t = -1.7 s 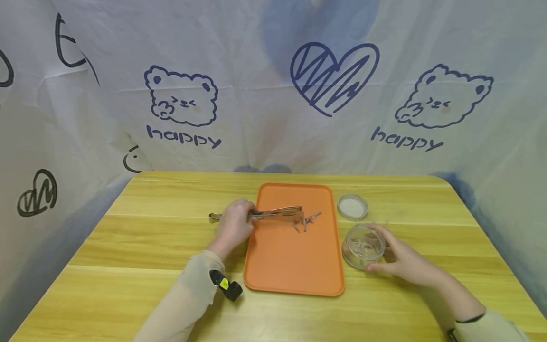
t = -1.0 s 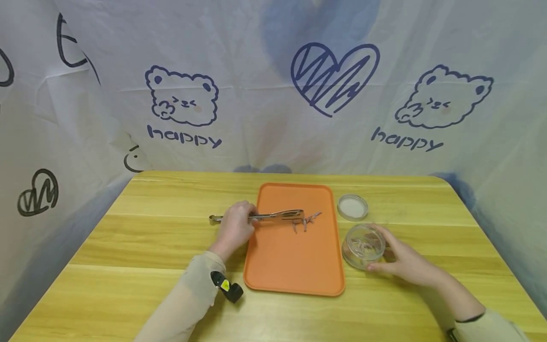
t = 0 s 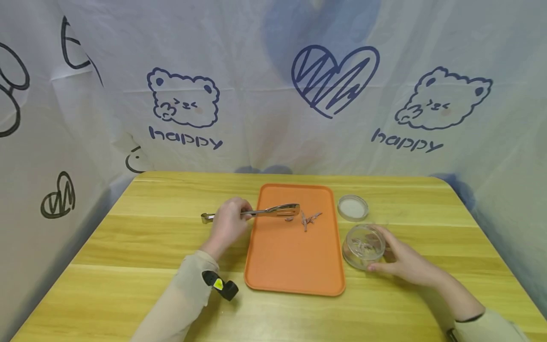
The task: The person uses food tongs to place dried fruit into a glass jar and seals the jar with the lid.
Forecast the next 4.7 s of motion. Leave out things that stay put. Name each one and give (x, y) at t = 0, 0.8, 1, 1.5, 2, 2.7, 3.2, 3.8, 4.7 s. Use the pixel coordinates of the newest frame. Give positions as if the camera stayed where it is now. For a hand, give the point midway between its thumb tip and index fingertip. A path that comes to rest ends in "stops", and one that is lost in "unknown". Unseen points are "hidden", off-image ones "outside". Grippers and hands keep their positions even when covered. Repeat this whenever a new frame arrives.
metal food tongs: (252, 213) (248, 217) (249, 218) (248, 217) (246, 213) (261, 208) (289, 212) (316, 224) (319, 230)
left hand: (250, 213) (245, 216) (246, 217) (245, 216) (245, 211) (258, 206) (284, 208) (308, 221) (310, 225)

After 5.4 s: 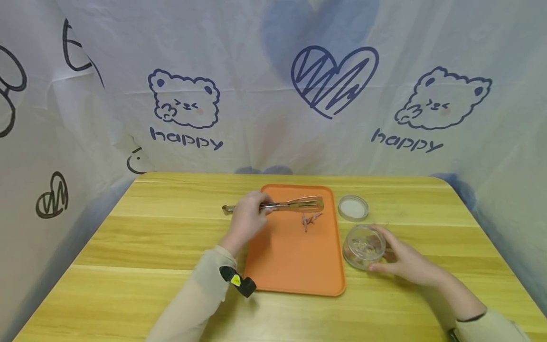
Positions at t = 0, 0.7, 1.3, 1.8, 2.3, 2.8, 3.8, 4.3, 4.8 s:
metal food tongs: (274, 206) (261, 229) (266, 230) (265, 230) (262, 227) (262, 225) (265, 226) (267, 226) (261, 224)
left hand: (270, 206) (258, 228) (262, 231) (263, 229) (260, 226) (260, 225) (261, 226) (261, 229) (258, 224)

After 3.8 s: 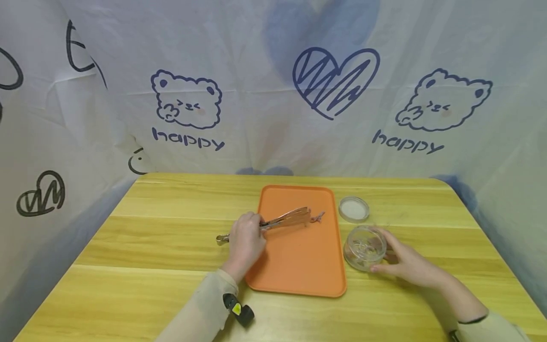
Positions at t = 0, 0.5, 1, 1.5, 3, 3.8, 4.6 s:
metal food tongs: (266, 226) (269, 227) (262, 224) (256, 220) (303, 225) (313, 229) (286, 213)
dried fruit piece: (311, 219) (311, 219) (310, 217) (306, 213) (362, 228) hidden hidden
left hand: (262, 226) (262, 230) (259, 225) (254, 220) (298, 223) (307, 227) (282, 213)

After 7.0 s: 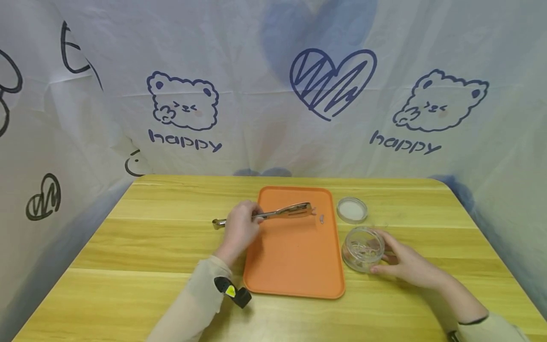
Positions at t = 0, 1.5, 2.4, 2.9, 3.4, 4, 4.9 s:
metal food tongs: (263, 216) (311, 225) (317, 231) (293, 215) (282, 216) (286, 218) (282, 216)
dried fruit piece: (310, 211) (366, 230) hidden hidden hidden hidden hidden
left hand: (261, 215) (304, 224) (309, 229) (289, 214) (278, 215) stops

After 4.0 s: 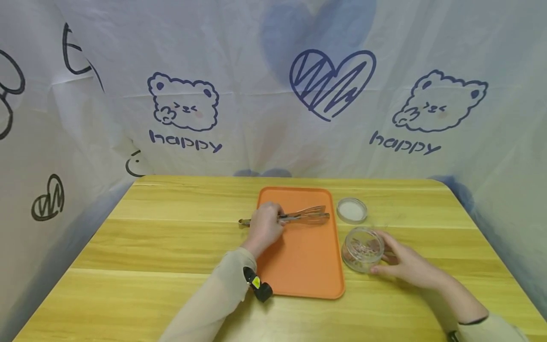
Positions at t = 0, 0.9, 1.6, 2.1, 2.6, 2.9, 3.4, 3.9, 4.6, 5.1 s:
metal food tongs: (286, 219) (282, 216) (285, 217) (282, 214) (278, 212) (285, 211) (306, 219) (315, 229) (317, 231) (302, 218)
dried fruit piece: (322, 220) (322, 220) (323, 216) (321, 212) (322, 211) (332, 211) hidden hidden hidden hidden
left hand: (282, 217) (278, 217) (281, 218) (278, 214) (275, 211) (281, 211) (300, 217) (308, 227) (309, 228) (298, 217)

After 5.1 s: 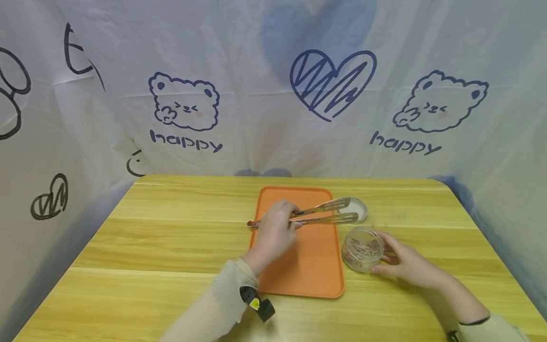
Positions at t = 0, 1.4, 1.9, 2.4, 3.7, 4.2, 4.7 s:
metal food tongs: (302, 218) (217, 221) (225, 226) (226, 227) (230, 234) stops
left hand: (298, 217) (218, 221) (227, 231) (232, 231) (328, 234) (332, 230) (340, 203)

